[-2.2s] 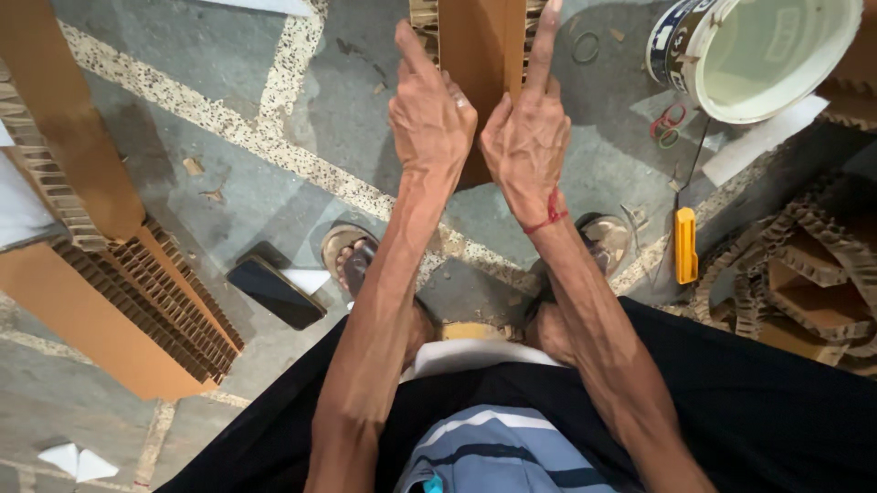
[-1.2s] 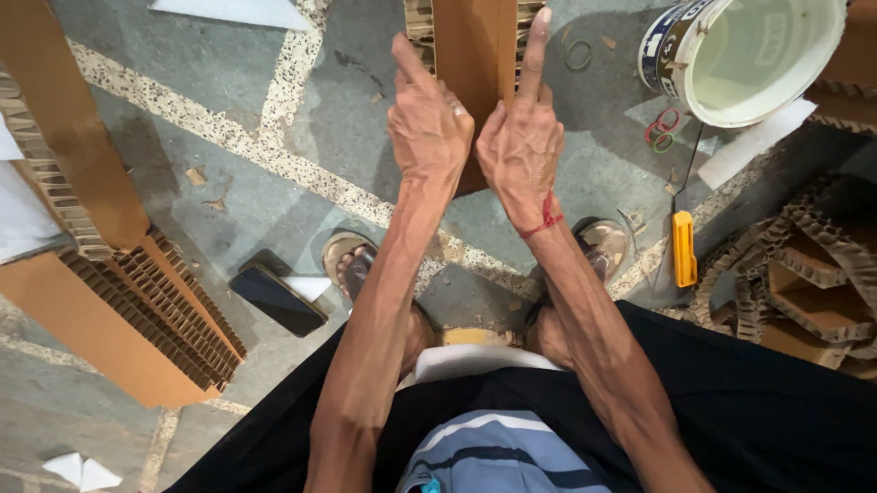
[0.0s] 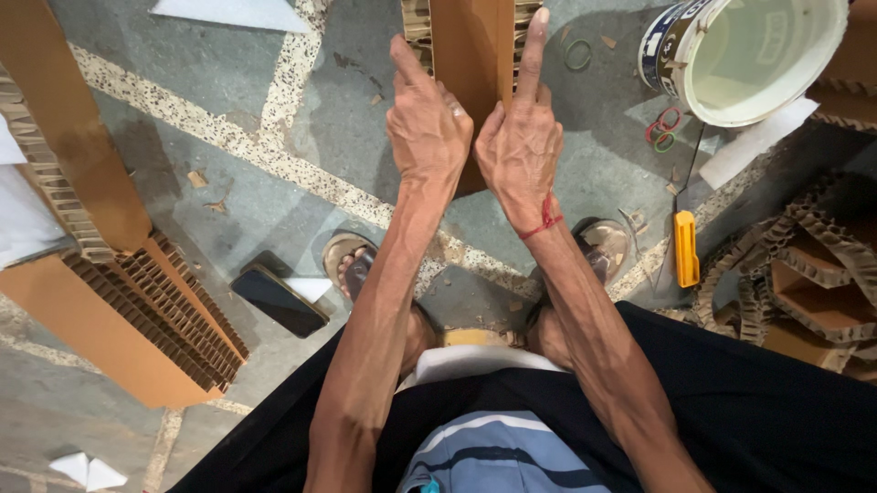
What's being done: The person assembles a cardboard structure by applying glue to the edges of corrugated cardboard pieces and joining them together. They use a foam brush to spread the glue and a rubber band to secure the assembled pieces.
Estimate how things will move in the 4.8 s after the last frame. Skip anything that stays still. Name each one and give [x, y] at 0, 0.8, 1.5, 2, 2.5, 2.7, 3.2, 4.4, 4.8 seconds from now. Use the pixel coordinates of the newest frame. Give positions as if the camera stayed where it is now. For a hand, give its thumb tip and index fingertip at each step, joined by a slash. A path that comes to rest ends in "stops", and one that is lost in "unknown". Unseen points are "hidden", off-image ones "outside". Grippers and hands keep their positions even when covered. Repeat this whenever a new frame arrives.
U-shaped honeycomb cardboard assembly: [473, 66] [468, 64] [469, 65] [472, 67] [477, 65] [483, 69] [492, 53] [502, 57] [501, 54]
left hand: [448, 89]/[390, 40] [445, 88]/[389, 36] [458, 64]/[388, 29] [521, 75]/[410, 32] [523, 78]/[409, 33] [528, 79]/[402, 28] [538, 67]/[404, 13] [541, 72]/[419, 16] [534, 68]/[417, 10]
right hand: [504, 100]/[549, 32] [502, 100]/[549, 27] [499, 98]/[551, 26] [500, 86]/[560, 16] [501, 95]/[585, 29] [580, 134]/[634, 102] [681, 139]/[683, 127] [565, 8]/[564, 22] [565, 2]/outside

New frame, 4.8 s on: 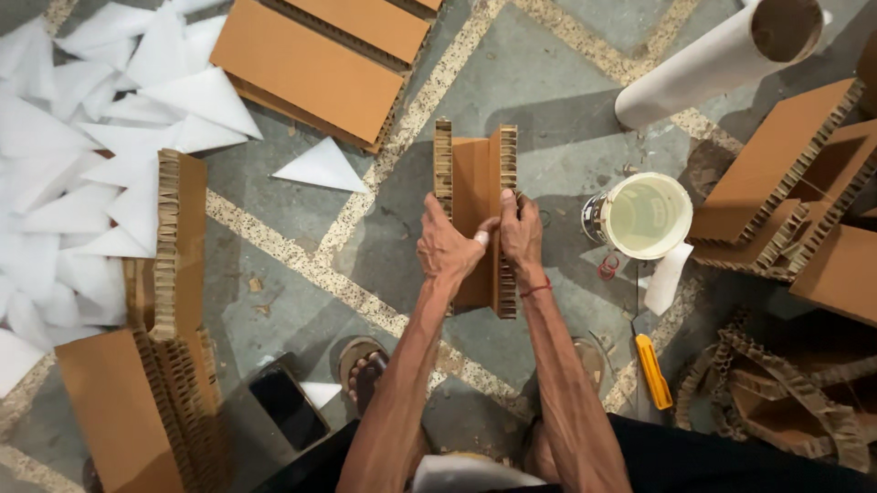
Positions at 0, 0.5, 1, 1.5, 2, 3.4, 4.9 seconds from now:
left hand: [495, 222]/[425, 192] [448, 174]/[422, 173] [455, 191]/[431, 170] stops
right hand: [508, 193]/[506, 195] [500, 189]/[513, 188] [490, 196]/[510, 191] stops

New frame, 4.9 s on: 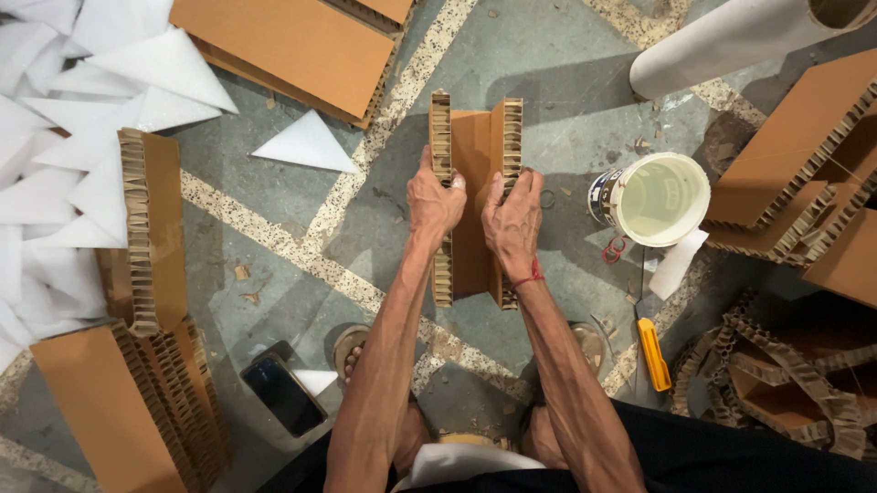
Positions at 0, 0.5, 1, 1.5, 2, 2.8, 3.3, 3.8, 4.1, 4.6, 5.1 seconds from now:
U-shaped honeycomb cardboard assembly: [476, 200] [476, 199] [476, 200] [478, 195] [518, 177] [524, 215] stops
green rubber band: hidden hidden hidden hidden hidden [641, 336] [602, 355] [501, 325] [464, 258] [503, 179] [510, 164]
left hand: [455, 174]/[432, 145] [456, 174]/[435, 146] [456, 174]/[440, 147] [460, 165]/[443, 136] [454, 225]/[451, 163] [475, 319]/[480, 285] [584, 356]/[575, 360] [400, 260]/[397, 217] [291, 199]/[276, 157] [355, 183]/[390, 110] [402, 188]/[433, 111]
right hand: [498, 176]/[515, 176] [498, 176]/[515, 175] [499, 176]/[514, 179] [499, 171]/[515, 167] [505, 229]/[524, 223] [657, 359]/[615, 361] [631, 363]/[595, 369] [641, 391]/[646, 333] [583, 309]/[589, 274] [578, 267]/[625, 121] [580, 245]/[603, 133]

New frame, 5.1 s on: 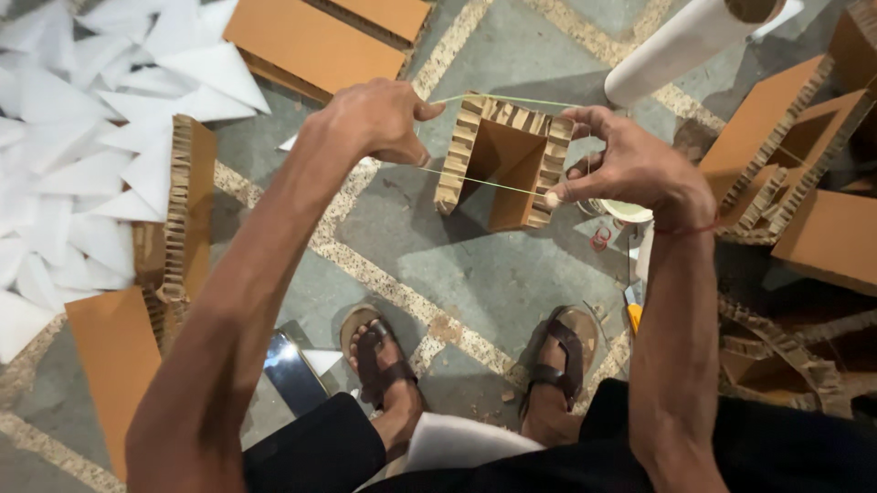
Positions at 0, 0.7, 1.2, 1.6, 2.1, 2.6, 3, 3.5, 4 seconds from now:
U-shaped honeycomb cardboard assembly: [503, 163] [501, 158] [499, 163] [502, 162] [500, 166] [497, 161] [516, 164] [524, 163] [527, 167]
green rubber band: [496, 142] [496, 154] [488, 176] [484, 202] [487, 211] [499, 209] [540, 188] hidden hidden
left hand: [411, 163]/[436, 109] [424, 152]/[446, 89] [452, 225]/[438, 157] [443, 214]/[421, 215] [405, 254]/[425, 235] [508, 175]/[422, 70] [540, 171]/[464, 53] [545, 169]/[474, 60] [537, 178]/[483, 72]
right hand: [554, 199]/[567, 120] [537, 205]/[553, 127] [537, 204]/[541, 130] [536, 202]/[532, 133] [528, 207]/[530, 138] [524, 208]/[524, 139] [535, 207]/[532, 160] [544, 223]/[538, 206] [553, 168]/[556, 150]

